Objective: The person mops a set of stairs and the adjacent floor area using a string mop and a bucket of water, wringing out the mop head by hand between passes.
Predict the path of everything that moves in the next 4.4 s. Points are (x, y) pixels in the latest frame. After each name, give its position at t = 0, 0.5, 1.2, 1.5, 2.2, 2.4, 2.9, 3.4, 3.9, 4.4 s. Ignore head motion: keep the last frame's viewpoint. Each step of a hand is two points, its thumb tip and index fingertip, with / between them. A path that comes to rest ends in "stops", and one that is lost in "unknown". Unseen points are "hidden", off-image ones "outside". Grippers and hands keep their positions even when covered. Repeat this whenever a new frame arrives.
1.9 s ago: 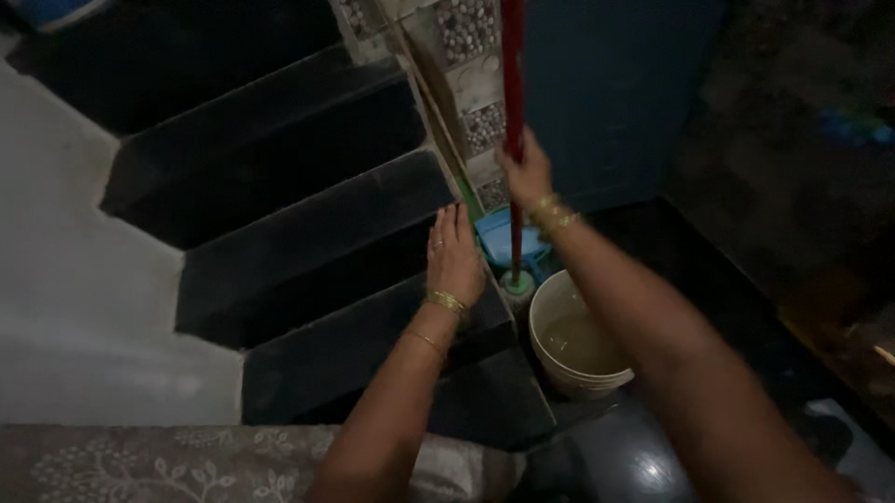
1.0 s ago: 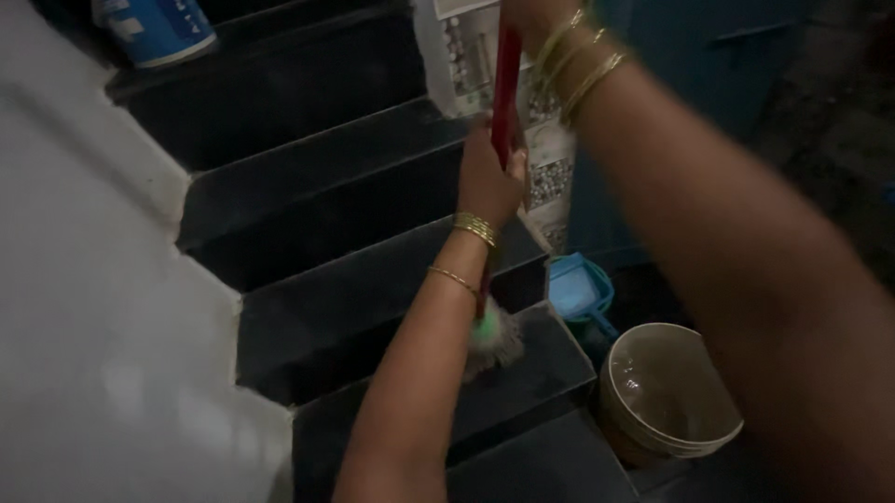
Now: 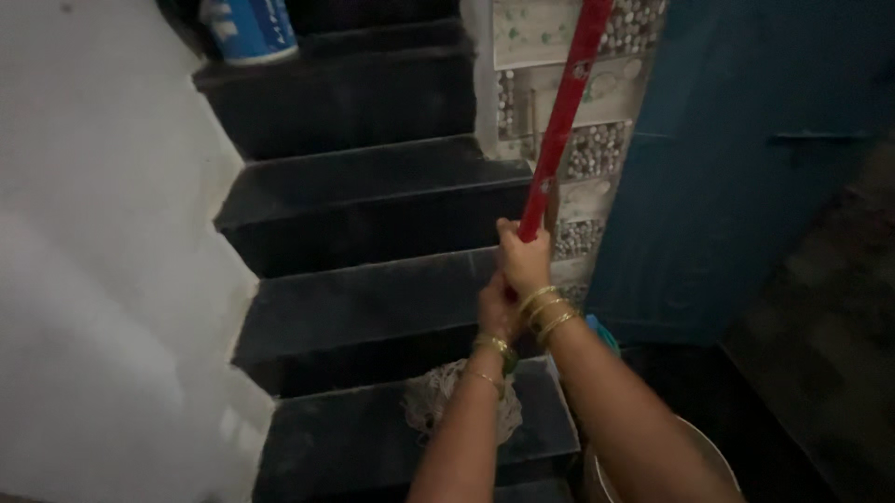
red-handled string mop: (536, 207) (447, 137) (439, 195) (459, 122) (274, 2) (263, 15) outside outside (207, 7) (243, 35)
left hand: (516, 271)/(524, 261) (462, 249)/(471, 244) (477, 286)/(461, 272) (458, 149)/(420, 79) (280, 7)/outside (277, 16)/(268, 12) (270, 16)/outside (191, 13)/outside (197, 62)/outside (252, 65)/outside
right hand: (500, 219)/(503, 234) (427, 202)/(442, 224) (442, 302)/(442, 304) (409, 202)/(413, 192) (287, 111)/(293, 87) (291, 116)/(297, 106) (233, 172)/(240, 168) (218, 170)/(233, 177) (209, 168)/(221, 173) (273, 140)/(284, 146)

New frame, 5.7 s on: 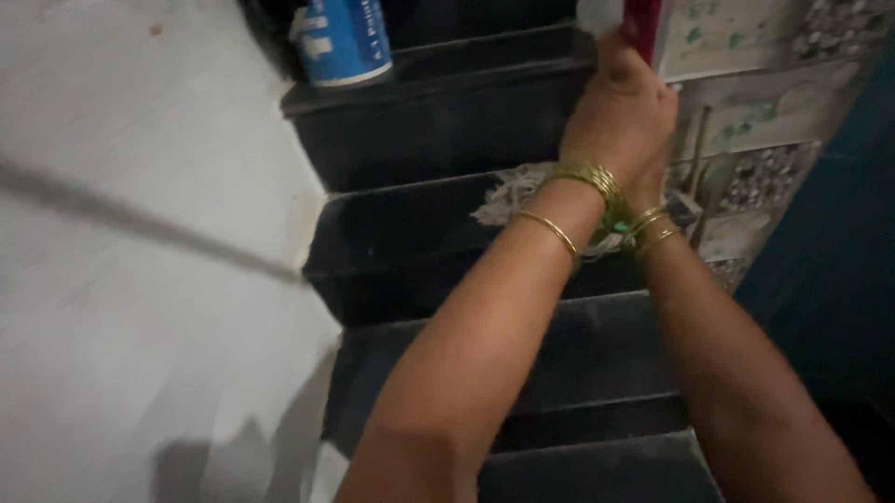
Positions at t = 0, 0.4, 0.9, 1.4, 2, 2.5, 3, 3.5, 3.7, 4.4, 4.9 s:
red-handled string mop: (640, 49) (507, 96) (353, 161) (344, 206) (369, 218) (553, 191) (700, 149) (590, 118) (572, 127) (583, 144) (533, 167)
left hand: (661, 77)/(625, 22) (504, 122)/(486, 72) (352, 234)/(316, 180) (354, 230)/(299, 189) (380, 230)/(343, 193) (576, 209)/(534, 170) (704, 204)/(691, 208) (629, 181)/(625, 193) (619, 179)/(616, 193) (638, 184)/(631, 193) (584, 171)/(588, 186)
right hand: (593, 140)/(606, 146) (424, 234)/(435, 234) (325, 283)/(332, 283) (341, 316)/(351, 320) (370, 311)/(381, 313) (548, 279)/(559, 281) (588, 271)/(593, 274) (564, 264)/(566, 269) (565, 267)/(567, 273) (563, 284)/(566, 285) (583, 299)/(593, 305)

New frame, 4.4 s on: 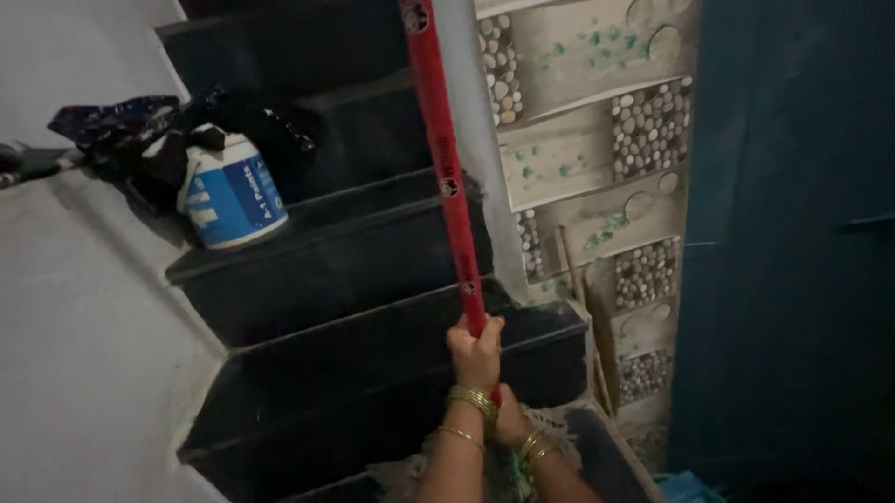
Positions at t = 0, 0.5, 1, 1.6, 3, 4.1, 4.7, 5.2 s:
red-handled string mop: (467, 279) (427, 299) (479, 305) (533, 312) (299, 360) (394, 347) (534, 306) (508, 324)
left hand: (500, 317)/(494, 325) (455, 307)/(460, 320) (507, 317)/(501, 325) (549, 325)/(545, 345) (296, 370)/(295, 382) (419, 341)/(420, 352) (547, 298)/(548, 313) (494, 325)/(487, 349)
right hand: (470, 406)/(474, 406) (490, 420)/(503, 425) (515, 408)/(517, 409) (532, 390)/(534, 394) (289, 467)/(298, 470) (472, 447)/(486, 436) (559, 383)/(570, 393) (470, 391)/(479, 394)

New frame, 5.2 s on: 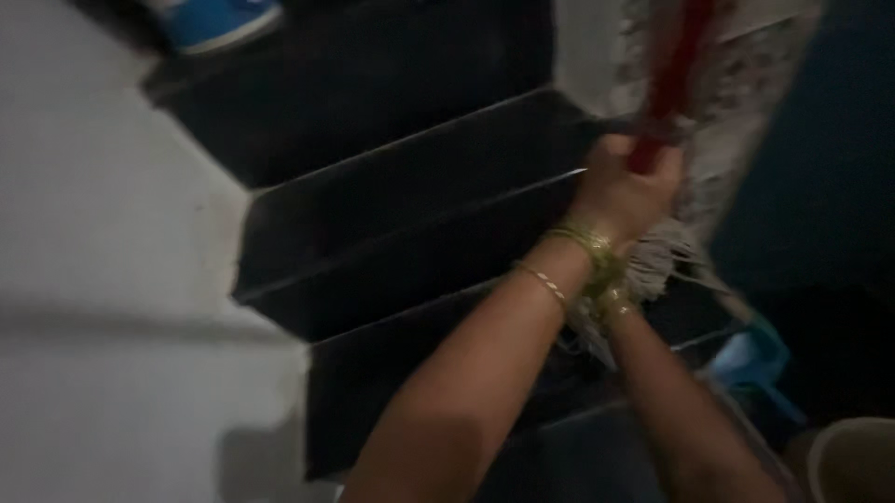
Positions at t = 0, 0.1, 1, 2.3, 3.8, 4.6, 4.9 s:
red-handled string mop: (645, 156) (687, 164) (565, 64) (405, 56) (685, 130) (682, 87) (738, 98)
left hand: (673, 156)/(659, 189) (709, 178)/(690, 204) (606, 58)/(593, 79) (415, 107)/(362, 31) (710, 154)/(677, 118) (683, 137)/(695, 69) (760, 117)/(758, 110)
right hand: (570, 241)/(578, 242) (520, 244)/(527, 243) (498, 220)/(508, 212) (361, 222)/(378, 215) (661, 233)/(669, 238) (570, 204)/(573, 199) (660, 173)/(668, 163)

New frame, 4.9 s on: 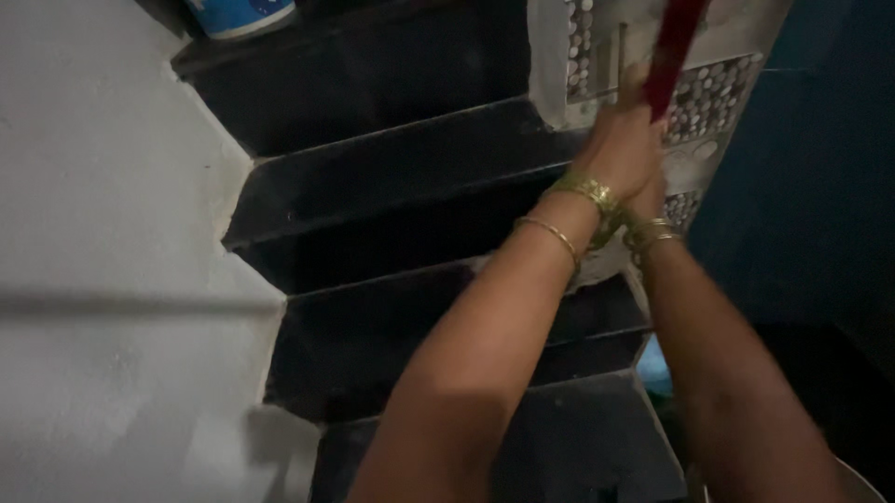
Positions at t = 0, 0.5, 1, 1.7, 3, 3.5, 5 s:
red-handled string mop: (657, 106) (634, 154) (498, 198) (371, 282) (555, 221) (524, 210) (658, 257)
left hand: (658, 120)/(659, 115) (646, 194)/(611, 140) (498, 261)/(462, 185) (357, 314)/(350, 287) (601, 238)/(595, 263) (558, 223)/(559, 247) (711, 277)/(685, 293)
right hand: (598, 178)/(608, 169) (602, 252)/(612, 255) (462, 303)/(473, 298) (337, 388)/(339, 365) (553, 308)/(569, 324) (554, 302)/(564, 311) (639, 303)/(659, 306)

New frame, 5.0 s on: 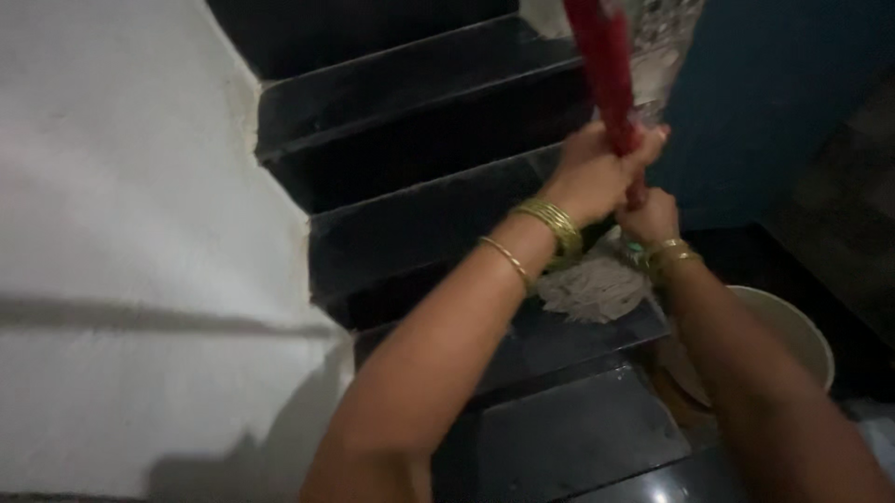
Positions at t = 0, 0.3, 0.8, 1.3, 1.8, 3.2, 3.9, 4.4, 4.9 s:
red-handled string mop: (625, 140) (579, 143) (378, 141) (344, 149) (376, 142) (496, 132) (523, 110) (522, 139) (560, 192)
left hand: (671, 132)/(648, 155) (604, 137)/(591, 168) (381, 134)/(370, 161) (330, 138)/(314, 117) (370, 147)/(362, 130) (503, 111)/(502, 137) (536, 85)/(534, 113) (546, 113)/(540, 140) (595, 167)/(590, 195)
right hand: (608, 195)/(625, 198) (559, 230)/(568, 224) (340, 275)/(338, 263) (330, 306)/(342, 307) (323, 277)/(325, 267) (490, 226)/(496, 215) (521, 227)/(528, 234) (551, 222)/(560, 234) (572, 262)/(579, 276)

